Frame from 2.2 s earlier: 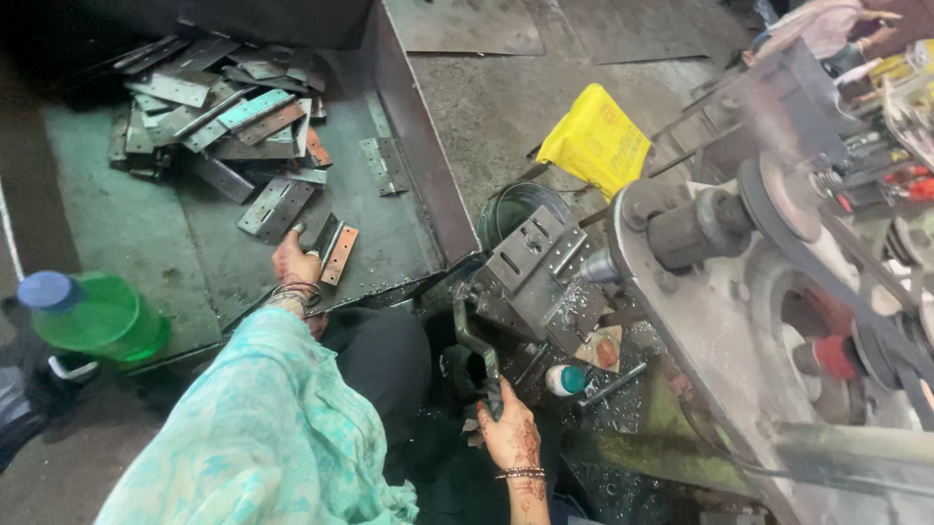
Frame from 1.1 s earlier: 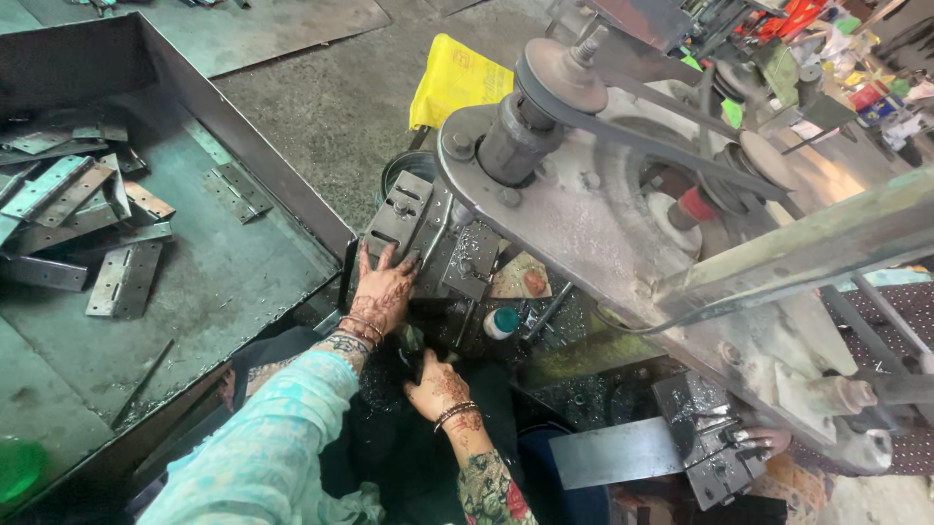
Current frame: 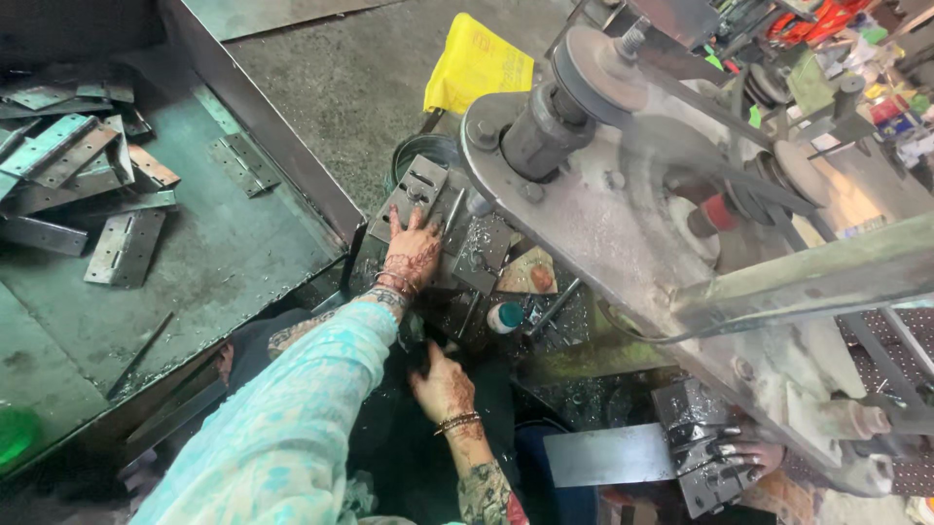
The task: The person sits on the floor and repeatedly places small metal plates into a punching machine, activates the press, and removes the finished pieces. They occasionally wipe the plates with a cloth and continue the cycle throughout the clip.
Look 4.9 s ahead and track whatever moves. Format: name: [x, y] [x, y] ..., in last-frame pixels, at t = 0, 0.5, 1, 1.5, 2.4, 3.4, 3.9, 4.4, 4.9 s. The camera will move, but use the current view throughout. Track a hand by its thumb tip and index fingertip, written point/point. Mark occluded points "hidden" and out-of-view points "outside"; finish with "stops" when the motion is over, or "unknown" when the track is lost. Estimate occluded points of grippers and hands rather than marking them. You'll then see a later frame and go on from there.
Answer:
steel hinge with coppery sheen: [454, 216] [454, 204] [461, 206] [439, 253] [461, 281] [448, 239] [451, 222] [463, 208] [462, 201]
bent metal lever handle: [423, 332] [418, 343] [414, 348] [419, 338] [420, 348] [410, 349] [407, 349] [410, 352] [410, 356]
left hand: [431, 249]/[436, 237] [438, 229]/[440, 221] [444, 222]/[446, 211] [411, 294]/[419, 275] [425, 260]/[435, 246] [422, 276]/[426, 264] [424, 256]/[428, 247] [439, 242]/[444, 236] [443, 225]/[444, 220]
right hand: [413, 380]/[430, 349] [409, 383]/[427, 349] [395, 399]/[420, 357] [412, 374]/[431, 338] [483, 303]/[491, 296] [392, 402]/[420, 357] [389, 405]/[415, 354] [391, 403]/[418, 360] [395, 395]/[418, 352]

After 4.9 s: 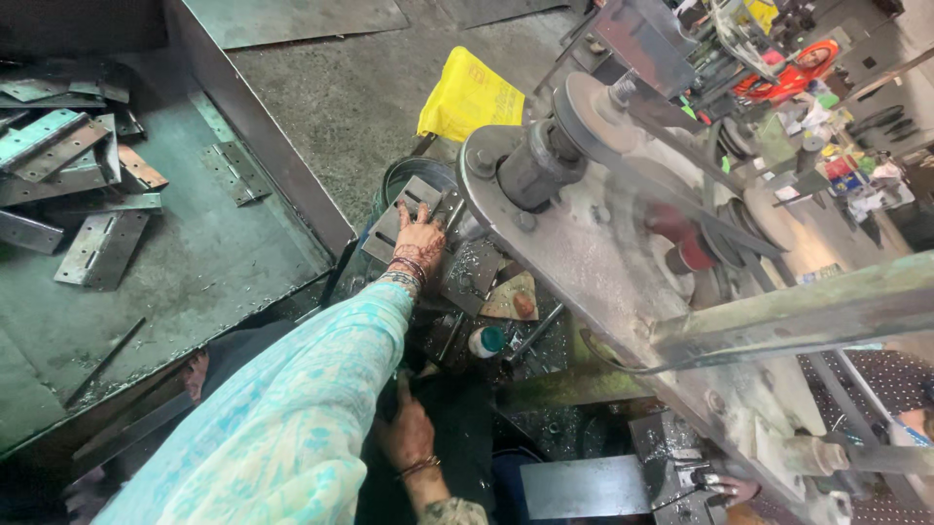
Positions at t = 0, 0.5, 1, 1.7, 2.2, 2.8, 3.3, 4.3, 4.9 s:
steel hinge plate: [102, 248] [102, 248] [102, 248] [190, 275] [430, 255] [447, 248] [452, 241] [448, 233] [456, 218]
bent metal lever handle: [397, 367] [388, 349] [374, 342] [395, 340] [421, 347] [414, 348] [402, 363] [406, 358] [407, 355]
left hand: [435, 239]/[436, 235] [370, 238]/[367, 210] [133, 277]/[97, 256] [203, 286]/[187, 280] [403, 298]/[407, 263] [403, 290]/[412, 278] [412, 289]/[415, 279] [426, 261]/[427, 259] [436, 241]/[436, 236]
right hand: [380, 407]/[405, 363] [405, 394]/[417, 358] [401, 391]/[417, 357] [401, 390]/[417, 357] [399, 387]/[416, 353] [394, 394]/[419, 355] [376, 416]/[406, 373] [396, 391]/[415, 354] [398, 392]/[417, 355]

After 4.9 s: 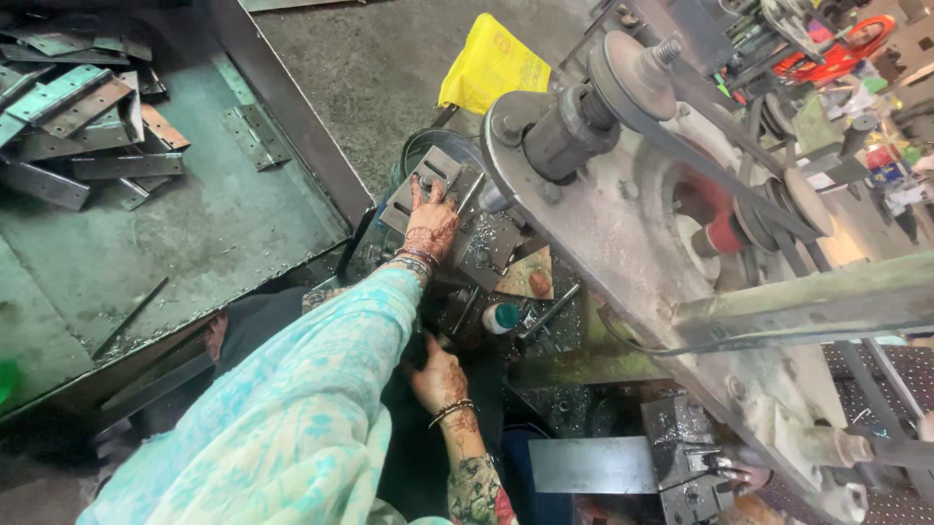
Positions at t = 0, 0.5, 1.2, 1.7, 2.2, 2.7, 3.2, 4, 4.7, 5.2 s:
steel hinge plate: [470, 197] [472, 198] [442, 253] [439, 307] [442, 260] [455, 249] stops
bent metal lever handle: [417, 332] [411, 350] [462, 366] [479, 372] [479, 372] [479, 372] [479, 372] [479, 372] [479, 372] [437, 352]
left hand: [449, 220]/[449, 215] [453, 211]/[454, 202] [413, 286]/[421, 267] [411, 319]/[429, 295] [400, 230]/[397, 214] [420, 291]/[433, 283] [418, 333]/[427, 289] [439, 357]/[448, 313] [435, 387]/[442, 344] [446, 273]/[442, 252]
right hand: [406, 370]/[426, 334] [387, 386]/[413, 345] [401, 373]/[424, 339] [433, 332]/[459, 301] [455, 300]/[463, 275] [451, 300]/[449, 283] [441, 337]/[450, 315] [467, 345]/[477, 326] [466, 356]/[465, 328] [410, 380]/[431, 343]

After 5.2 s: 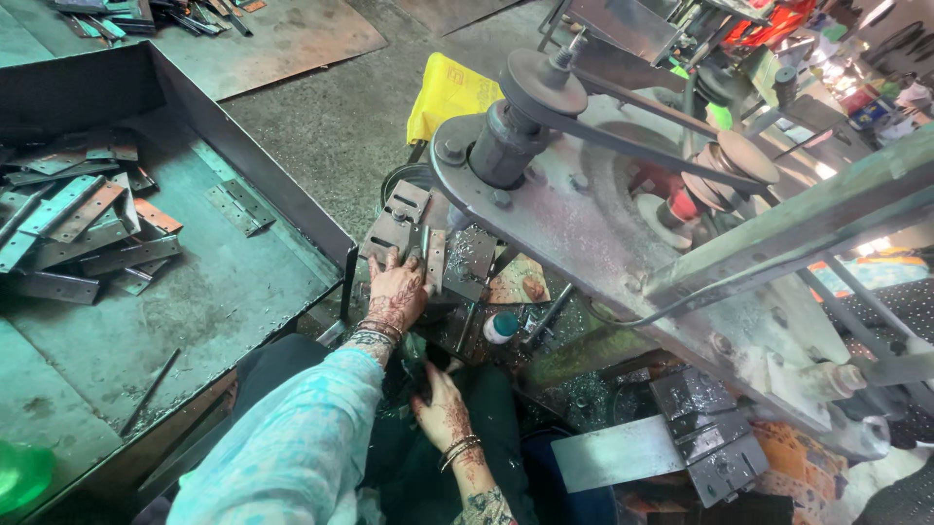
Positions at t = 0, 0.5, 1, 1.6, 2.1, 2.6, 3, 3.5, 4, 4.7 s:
steel hinge plate: [428, 260] [429, 257] [428, 252] [428, 238] [427, 236] [430, 230] [432, 228] [430, 223] [409, 228] hidden
bent metal lever handle: [414, 354] [415, 348] [405, 361] [401, 352] [403, 347] [400, 341] [394, 371] [391, 353] [389, 350] [338, 344]
left hand: [428, 288]/[422, 269] [410, 292]/[413, 280] [409, 289]/[419, 275] [414, 271]/[418, 258] [414, 272]/[418, 259] [418, 268]/[420, 254] [423, 280]/[418, 258] [421, 253]/[420, 244] [388, 266]/[394, 252] [237, 308]/[232, 298]
right hand: [414, 396]/[429, 358] [407, 394]/[424, 358] [395, 416]/[418, 372] [396, 409]/[419, 362] [397, 402]/[420, 359] [406, 388]/[422, 352] [387, 419]/[407, 402] [389, 406]/[410, 365] [401, 403]/[418, 364] [409, 393]/[424, 355]

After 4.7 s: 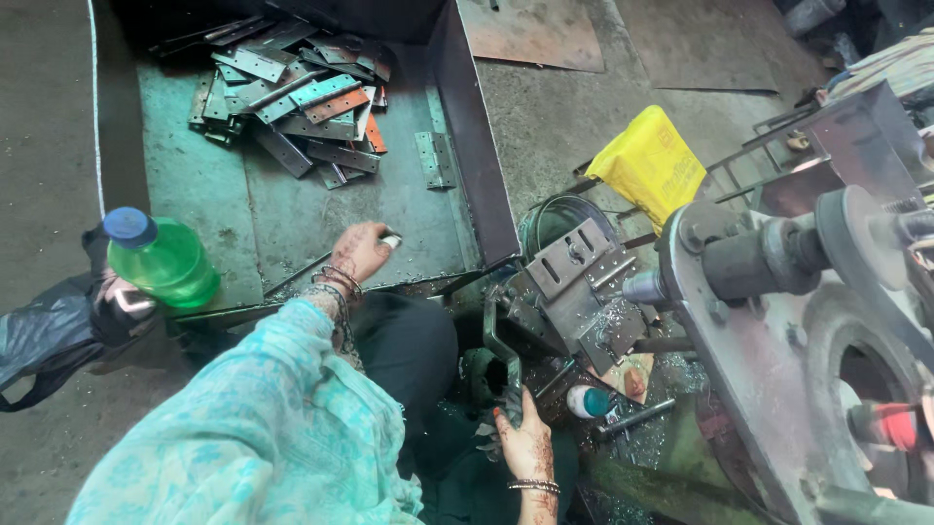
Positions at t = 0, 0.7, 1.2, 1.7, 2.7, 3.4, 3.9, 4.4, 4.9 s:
dark steel hinge plate: [343, 156] [359, 150] [381, 239] [394, 241] [567, 306] [589, 313] [600, 301] [606, 301] [612, 297]
bent metal lever handle: [509, 359] [513, 364] [513, 359] [513, 358] [515, 359] [518, 362] [522, 367] [500, 375] [514, 378]
left hand: [393, 243]/[392, 232] [356, 166]/[363, 156] [386, 260]/[397, 249] [385, 242]/[392, 223] [524, 285]/[535, 262] [526, 315]/[536, 301] [538, 314]/[534, 309] [542, 317]/[542, 310] [563, 308]/[559, 302]
right hand: [496, 413]/[524, 385] [497, 424]/[528, 393] [497, 416]/[527, 385] [495, 408]/[523, 383] [486, 396]/[512, 374] [487, 400]/[517, 376] [488, 407]/[522, 376] [457, 414]/[501, 387] [481, 411]/[518, 383]

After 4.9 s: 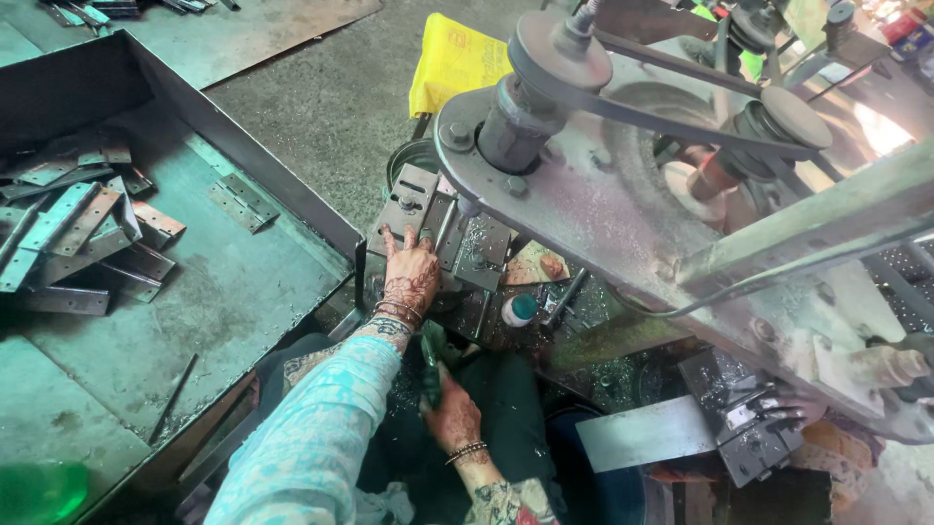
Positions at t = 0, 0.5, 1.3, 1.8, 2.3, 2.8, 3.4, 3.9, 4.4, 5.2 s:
dark steel hinge plate: [444, 232] [442, 228] [448, 213] [446, 207] [446, 210] [432, 254] [423, 271] [463, 258] [430, 252] [432, 229]
left hand: [430, 264]/[426, 260] [431, 266]/[428, 262] [437, 249]/[435, 239] [432, 228]/[434, 222] [433, 225]/[436, 221] [415, 303]/[413, 294] [415, 287]/[420, 277] [413, 252]/[415, 230] [413, 289]/[420, 259] [418, 260]/[421, 239]
right hand: [422, 398]/[441, 351] [423, 387]/[441, 345] [413, 412]/[434, 363] [424, 385]/[439, 348] [413, 404]/[433, 360] [423, 382]/[439, 353] [429, 358]/[445, 332] [486, 284]/[499, 277] [428, 333]/[443, 289] [418, 392]/[435, 352]

